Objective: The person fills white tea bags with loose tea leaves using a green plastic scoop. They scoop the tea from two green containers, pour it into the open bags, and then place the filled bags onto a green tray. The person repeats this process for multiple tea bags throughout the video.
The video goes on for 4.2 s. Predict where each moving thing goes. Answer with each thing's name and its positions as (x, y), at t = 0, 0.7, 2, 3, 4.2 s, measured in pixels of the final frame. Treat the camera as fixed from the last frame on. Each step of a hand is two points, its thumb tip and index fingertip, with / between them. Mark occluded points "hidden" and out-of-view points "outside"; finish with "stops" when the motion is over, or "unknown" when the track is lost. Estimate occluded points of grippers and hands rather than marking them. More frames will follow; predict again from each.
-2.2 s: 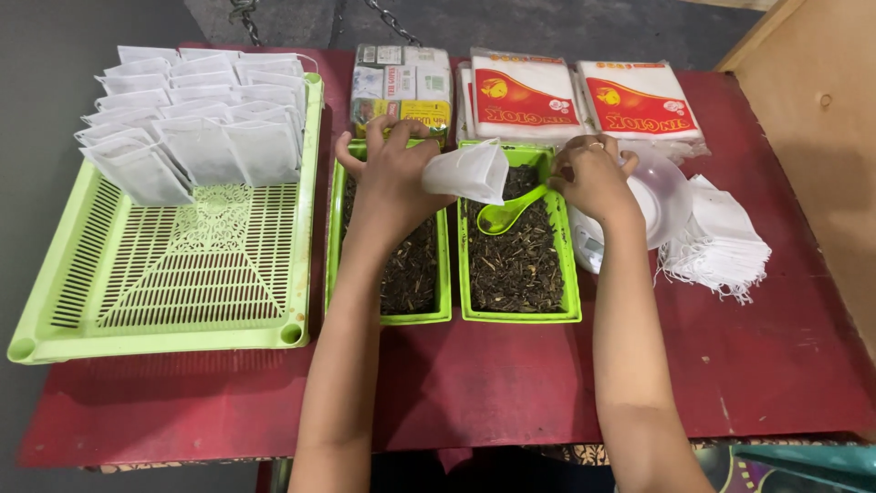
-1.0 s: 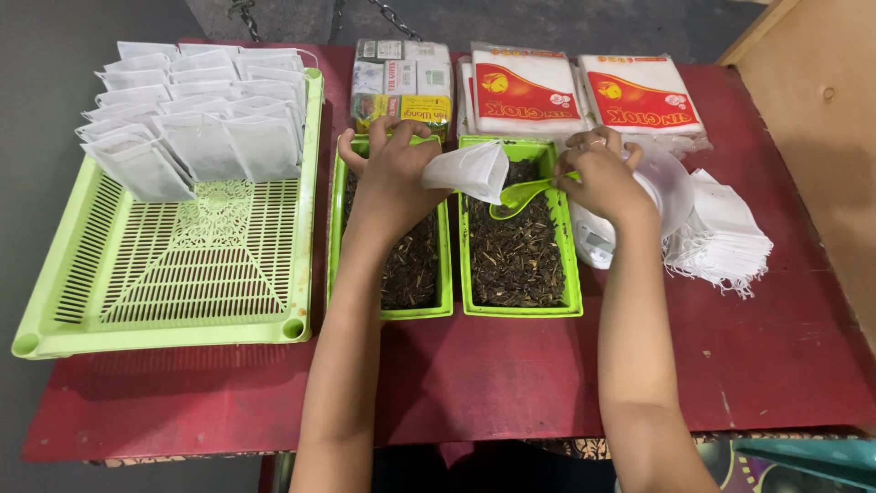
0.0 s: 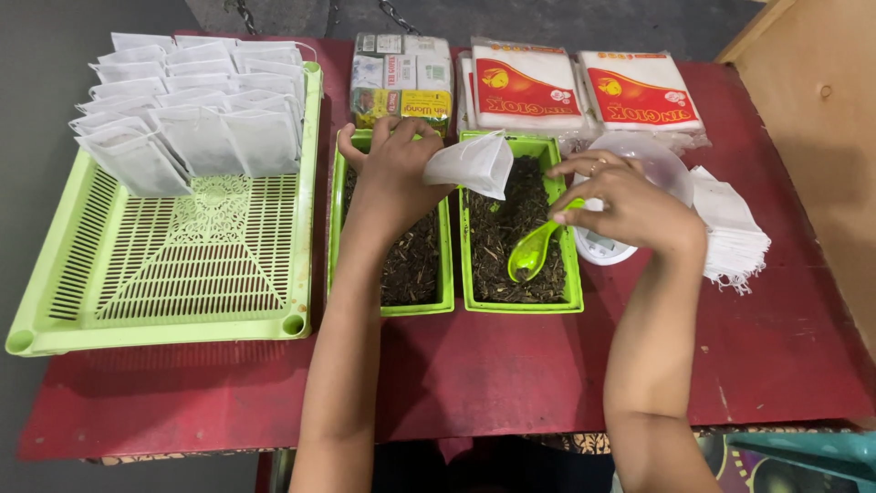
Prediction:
green plastic scoop: (538, 241) (559, 229) (541, 165) (535, 201) (539, 206)
left hand: (447, 182)/(440, 162) (445, 188)/(442, 161) (459, 193)/(446, 178) (452, 200)/(446, 168) (447, 200)/(444, 168)
right hand: (553, 222)/(554, 220) (585, 215)/(580, 212) (535, 165)/(541, 153) (539, 184)/(552, 185) (540, 172)/(555, 181)

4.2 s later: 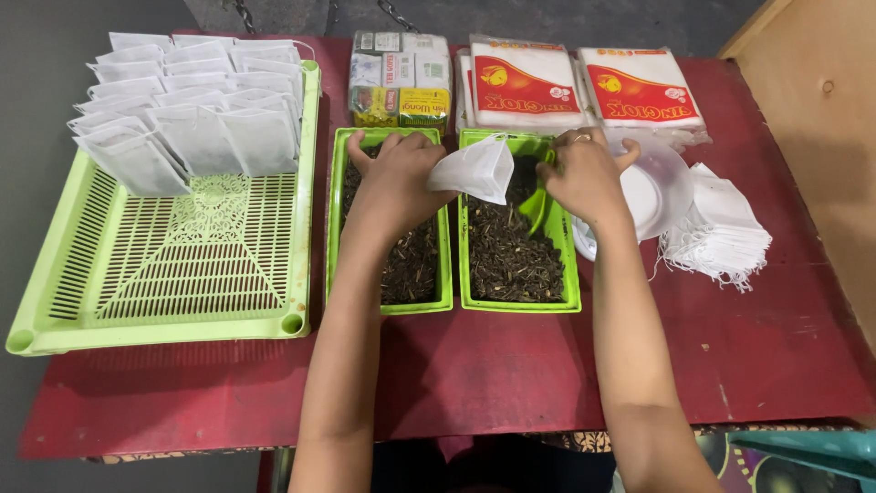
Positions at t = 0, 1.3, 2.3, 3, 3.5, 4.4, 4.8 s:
white tea bag: (474, 168) (467, 168) (464, 172) (488, 187) (489, 178) (461, 154) (480, 160)
green plastic scoop: (538, 203) (540, 174) (542, 171) (562, 152) (548, 148) (527, 192) (526, 204)
left hand: (445, 197)/(442, 165) (441, 194)/(436, 162) (440, 195)/(434, 170) (487, 224)/(457, 207) (488, 206)/(477, 169) (455, 179)/(435, 164) (488, 180)/(467, 164)
right hand: (539, 168)/(554, 177) (550, 154)/(562, 167) (569, 146)/(577, 157) (593, 130)/(592, 142) (570, 165)/(569, 146) (537, 182)/(554, 181) (531, 178)/(531, 166)

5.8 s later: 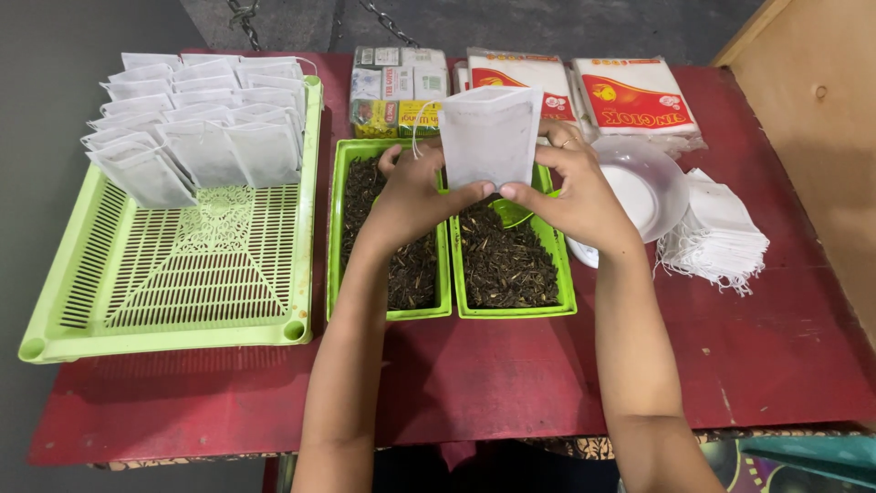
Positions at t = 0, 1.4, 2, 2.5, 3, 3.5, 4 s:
white tea bag: (490, 140) (495, 126) (495, 130) (486, 137) (522, 137) (524, 139) (507, 141)
right hand: (498, 191)/(503, 166) (506, 182)/(514, 169) (505, 177)/(517, 164) (499, 192)/(504, 176) (508, 175)/(513, 164) (501, 175)/(505, 160) (500, 188)/(502, 162)

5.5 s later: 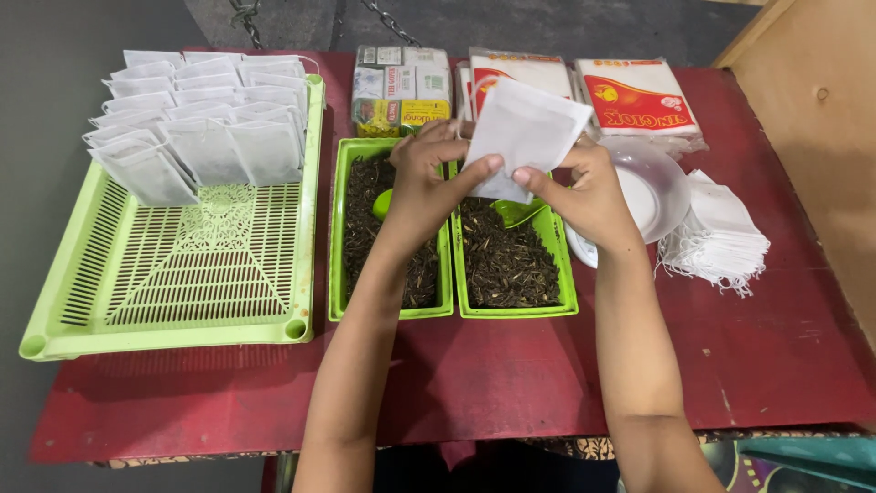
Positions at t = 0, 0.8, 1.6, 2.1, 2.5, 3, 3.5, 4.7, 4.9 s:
white tea bag: (524, 138) (511, 143) (512, 188) (509, 188) (504, 193) (507, 176) (497, 188) (497, 203) (495, 190)
left hand: (504, 156)/(495, 165) (513, 186)/(497, 177) (504, 173)/(502, 163) (505, 183)/(503, 168) (496, 175)/(496, 165) (499, 183)/(480, 144) (487, 166)/(489, 162) (491, 180)/(494, 178) (514, 200)/(510, 142)
right hand: (517, 171)/(511, 164) (514, 172)/(519, 167) (503, 186)/(519, 178) (504, 178)/(516, 166) (554, 154)/(510, 152) (519, 172)/(527, 163) (515, 170)/(524, 155) (505, 183)/(507, 174) (511, 176)/(514, 166)

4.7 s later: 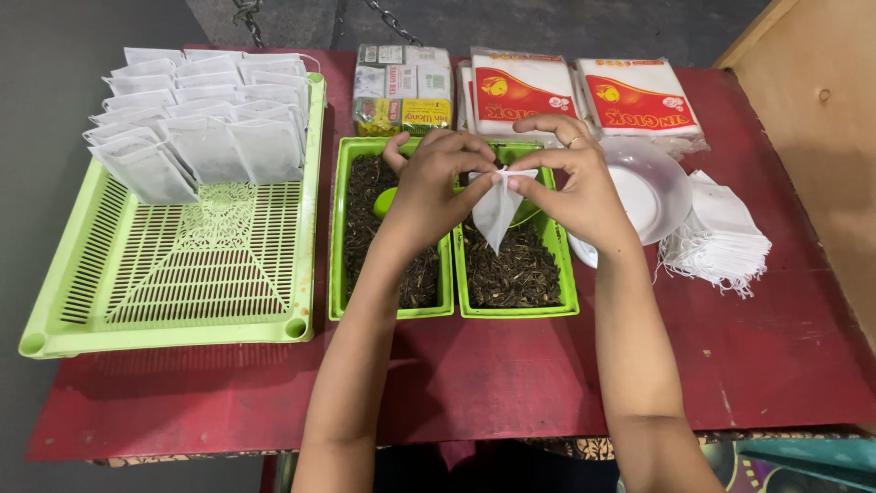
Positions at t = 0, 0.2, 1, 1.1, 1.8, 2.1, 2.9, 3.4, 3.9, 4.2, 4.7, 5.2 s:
white tea bag: (498, 203) (496, 189) (497, 184) (497, 180) (492, 169) (491, 170) (487, 171) stops
green plastic scoop: (526, 211) (526, 211) (526, 211) (526, 211) (530, 207) (514, 197) (516, 196) (538, 194) (536, 173) (542, 164) (510, 198) (512, 205)
left hand: (492, 179)/(495, 177) (515, 200)/(511, 141) (497, 220)/(484, 175) (492, 214)/(480, 172) (473, 201)/(462, 159) (473, 196)/(464, 158) (467, 196)/(459, 159) (468, 198)/(463, 163) stops
right hand: (506, 183)/(508, 173) (512, 175)/(515, 166) (523, 178)/(527, 160) (522, 176)/(523, 146) (563, 202)/(569, 188) (537, 184)/(538, 177) (535, 189)/(538, 182) (551, 183)/(558, 176) (560, 169)/(557, 162) (547, 167)/(546, 161) (543, 174)/(543, 172) (530, 191)/(538, 187)

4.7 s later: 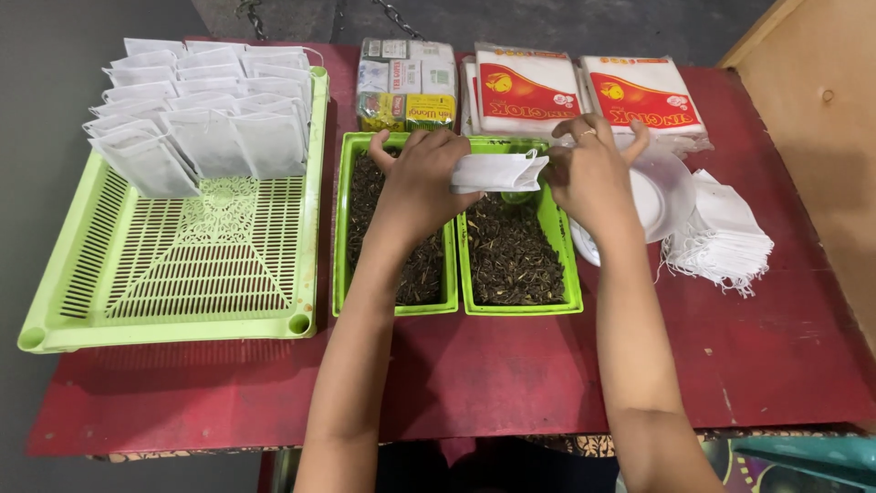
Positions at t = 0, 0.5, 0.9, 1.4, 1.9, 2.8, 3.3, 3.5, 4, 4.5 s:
green plastic scoop: (520, 194) (522, 202) (542, 183) (547, 178) (533, 193) (536, 195) (536, 191) (538, 187) (508, 203) (545, 173)
right hand: (548, 171)/(549, 169) (536, 188)/(544, 184) (564, 162)/(565, 162) (578, 158)/(579, 156) (558, 172)/(558, 169) (555, 182)/(560, 178) (566, 174)/(565, 170) (568, 166)/(565, 166) (534, 183)/(533, 182) (565, 164)/(563, 162)

